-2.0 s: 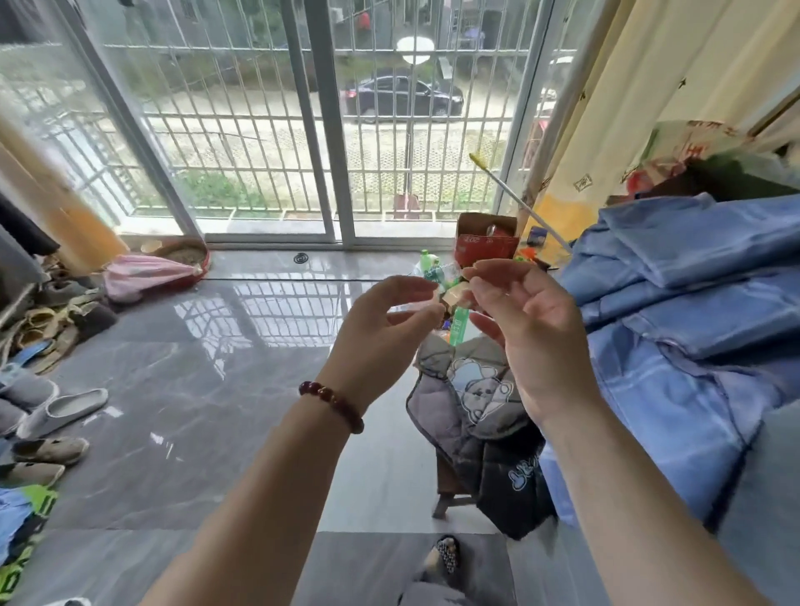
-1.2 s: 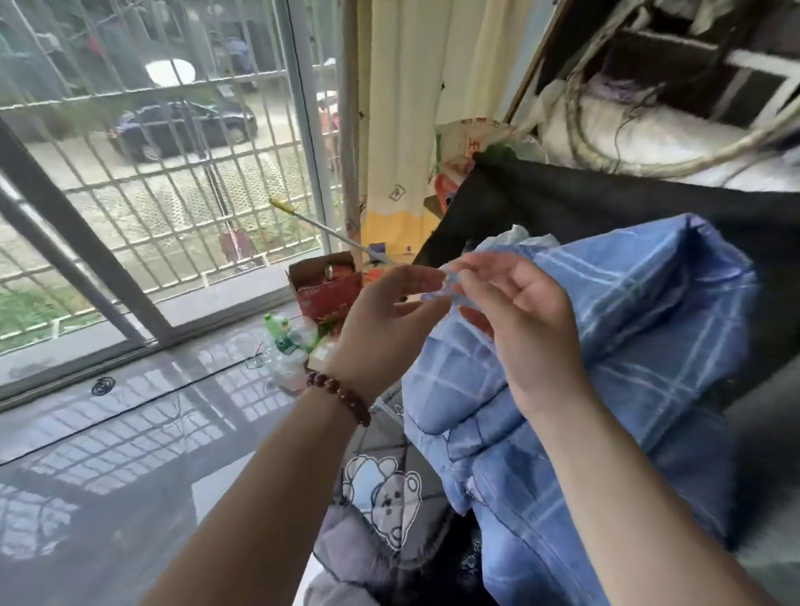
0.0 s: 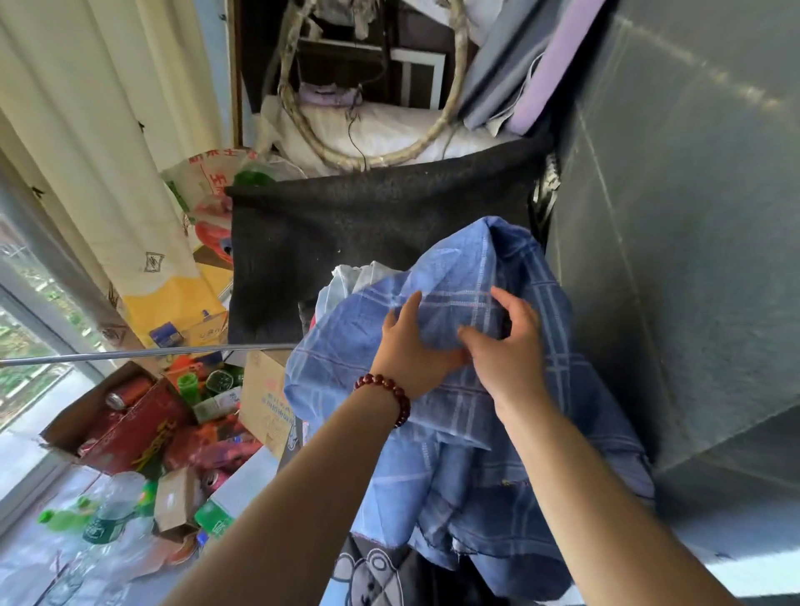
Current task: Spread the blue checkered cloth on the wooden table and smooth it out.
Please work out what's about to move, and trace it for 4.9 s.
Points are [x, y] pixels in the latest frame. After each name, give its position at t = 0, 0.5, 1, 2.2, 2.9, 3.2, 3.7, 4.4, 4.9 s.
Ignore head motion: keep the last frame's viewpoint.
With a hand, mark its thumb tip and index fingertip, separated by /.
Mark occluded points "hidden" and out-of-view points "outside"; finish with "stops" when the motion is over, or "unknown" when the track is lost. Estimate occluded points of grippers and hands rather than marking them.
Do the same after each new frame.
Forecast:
blue checkered cloth: [462, 400] [470, 395] [493, 406] [499, 535] outside hidden outside outside hidden
left hand: [474, 352]/[420, 287] [485, 361]/[436, 304] [490, 382]/[491, 372] outside unknown
right hand: [462, 325]/[489, 283] [460, 332]/[455, 321] [470, 358]/[475, 352] outside unknown

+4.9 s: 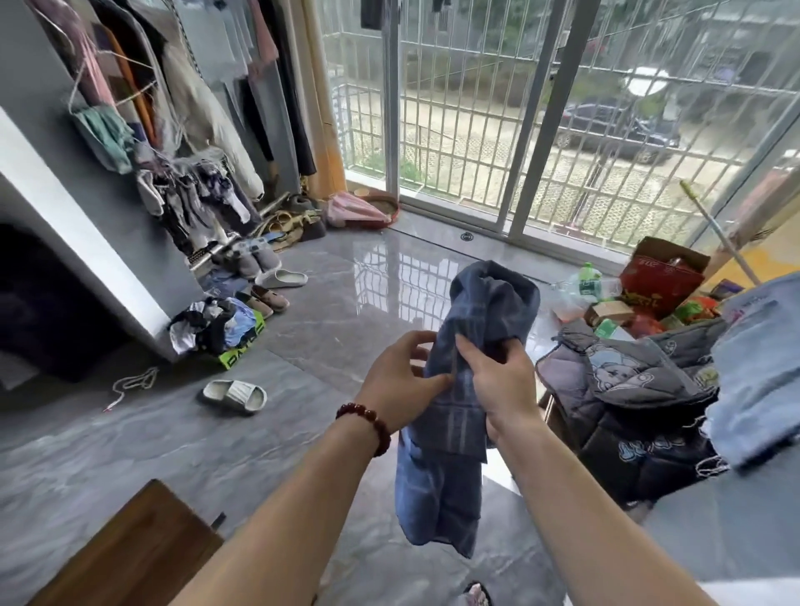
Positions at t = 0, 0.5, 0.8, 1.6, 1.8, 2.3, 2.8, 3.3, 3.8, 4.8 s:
blue checkered cloth: [456, 406] [381, 527] outside hidden hidden hidden hidden hidden hidden outside
left hand: [454, 373]/[447, 336] [397, 463]/[395, 429] [427, 532]/[412, 501] unknown
right hand: [457, 331]/[470, 333] [411, 424]/[421, 424] [446, 485]/[452, 483] outside unknown

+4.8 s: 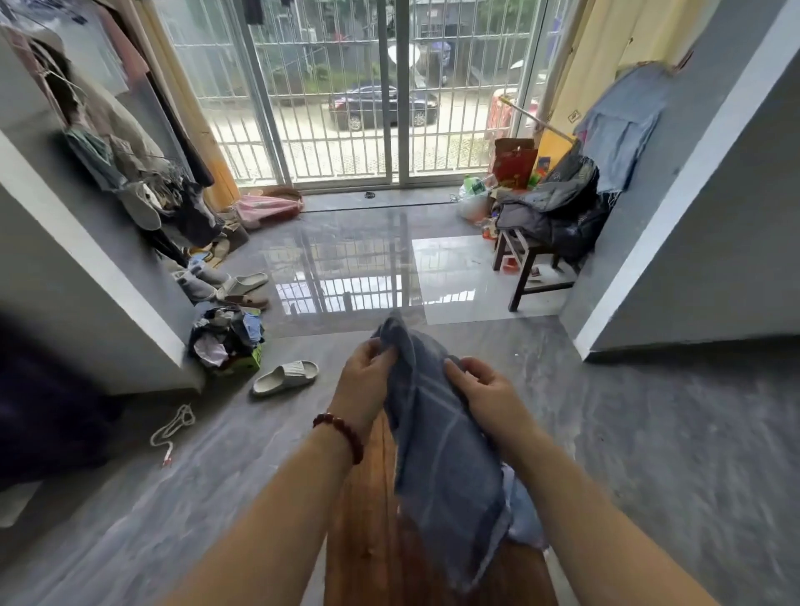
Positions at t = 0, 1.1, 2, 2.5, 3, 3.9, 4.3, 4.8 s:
blue checkered cloth: [448, 456] [438, 471] [473, 496] [622, 555] outside outside hidden hidden
left hand: [398, 343]/[404, 346] [388, 387]/[407, 364] [416, 398]/[432, 382] [581, 444]/[589, 441] [588, 531]/[593, 544] outside unknown
right hand: [440, 363]/[434, 374] [416, 415]/[418, 364] [495, 395]/[489, 378] [685, 441]/[660, 422] [790, 520]/[769, 506] outside unknown

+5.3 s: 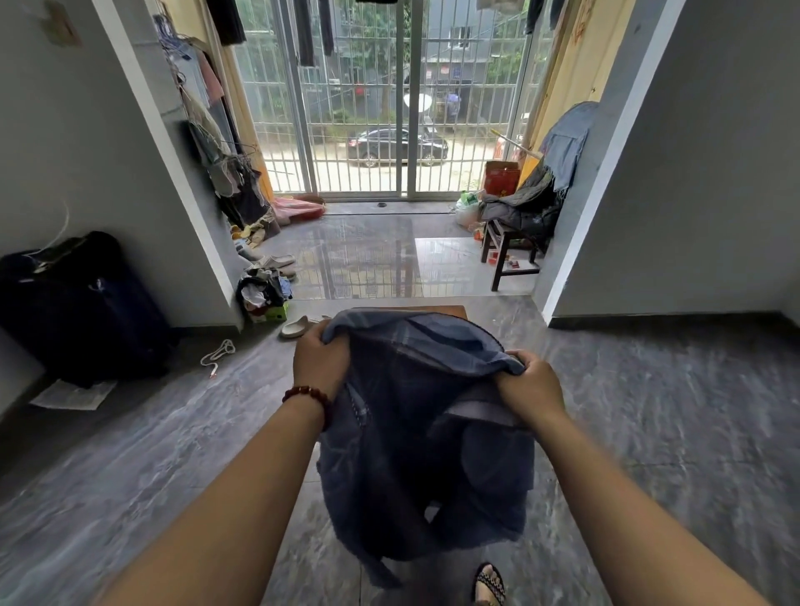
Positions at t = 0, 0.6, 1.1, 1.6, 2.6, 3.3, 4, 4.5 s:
blue checkered cloth: [425, 431] [426, 407] [459, 385] [490, 338] [462, 297] [431, 232] [434, 244] [441, 249]
left hand: [341, 327]/[351, 337] [349, 331]/[367, 322] [426, 313]/[431, 299] [472, 285]/[473, 275] [444, 238]/[447, 229] [419, 205]/[413, 198] [405, 215]/[405, 210] [418, 211]/[423, 209]
right hand: [492, 365]/[492, 359] [508, 353]/[504, 344] [483, 316]/[467, 309] [482, 275]/[477, 263] [463, 276]/[457, 266] [443, 197]/[442, 204] [440, 226]/[445, 223] [456, 229]/[460, 227]

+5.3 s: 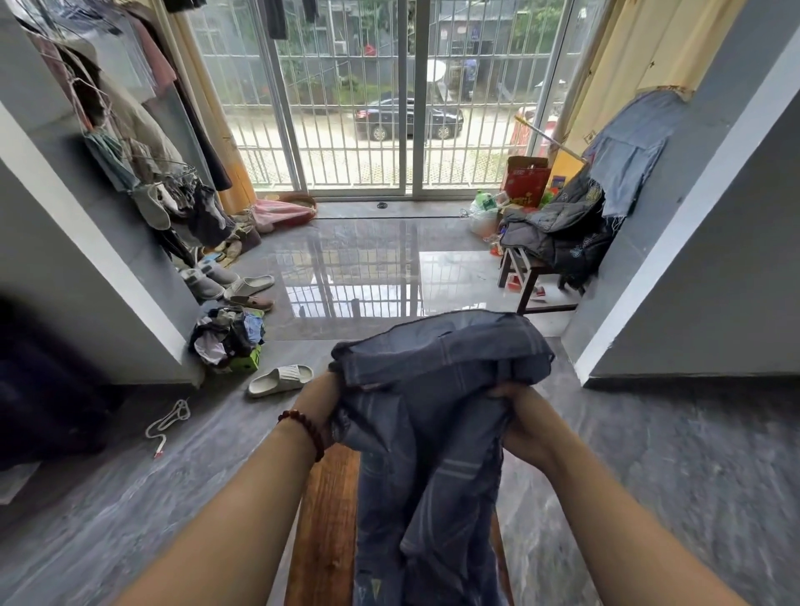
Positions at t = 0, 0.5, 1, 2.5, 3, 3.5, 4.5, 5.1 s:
blue checkered cloth: [431, 444] [432, 470] [429, 491] [424, 494] [415, 428] [420, 390] [376, 463] [384, 477]
left hand: [353, 372]/[366, 373] [376, 411]/[378, 383] [361, 415]/[376, 403] [352, 431]/[361, 418] [358, 345]/[361, 337] [344, 281]/[345, 269] [316, 461]/[324, 422] [318, 478]/[322, 471]
right hand: [485, 397]/[469, 384] [468, 369]/[445, 384] [481, 437]/[482, 437] [484, 436]/[479, 424] [478, 365]/[479, 349] [487, 292]/[487, 277] [441, 436]/[438, 422] [440, 497]/[442, 496]

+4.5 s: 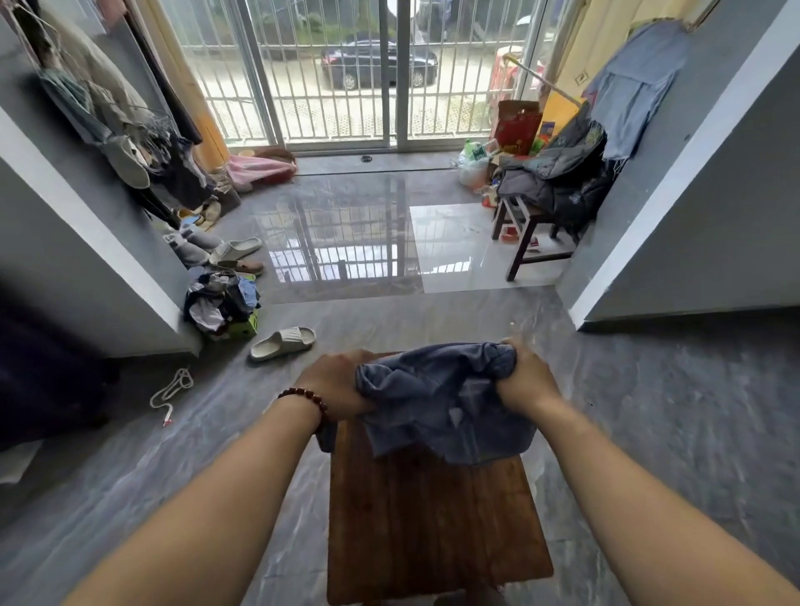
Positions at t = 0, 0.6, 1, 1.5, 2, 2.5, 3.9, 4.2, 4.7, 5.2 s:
blue checkered cloth: [435, 402] [435, 417] [440, 371] [444, 280] [448, 196] [441, 202] [423, 297] [422, 311] [432, 315] [441, 304]
left hand: [377, 405]/[377, 368] [372, 422]/[375, 416] [389, 354]/[393, 346] [400, 243]/[392, 233] [383, 156]/[379, 142] [373, 202]/[371, 185] [344, 281]/[340, 276] [378, 288]/[362, 277] [409, 291]/[411, 284] [416, 288]/[418, 276]
right hand: [494, 372]/[490, 360] [490, 431]/[492, 429] [493, 356]/[485, 350] [496, 245]/[490, 228] [494, 140]/[497, 125] [499, 186]/[498, 148] [479, 305]/[487, 252] [476, 296]/[478, 290] [455, 311]/[451, 279] [475, 291]/[463, 279]

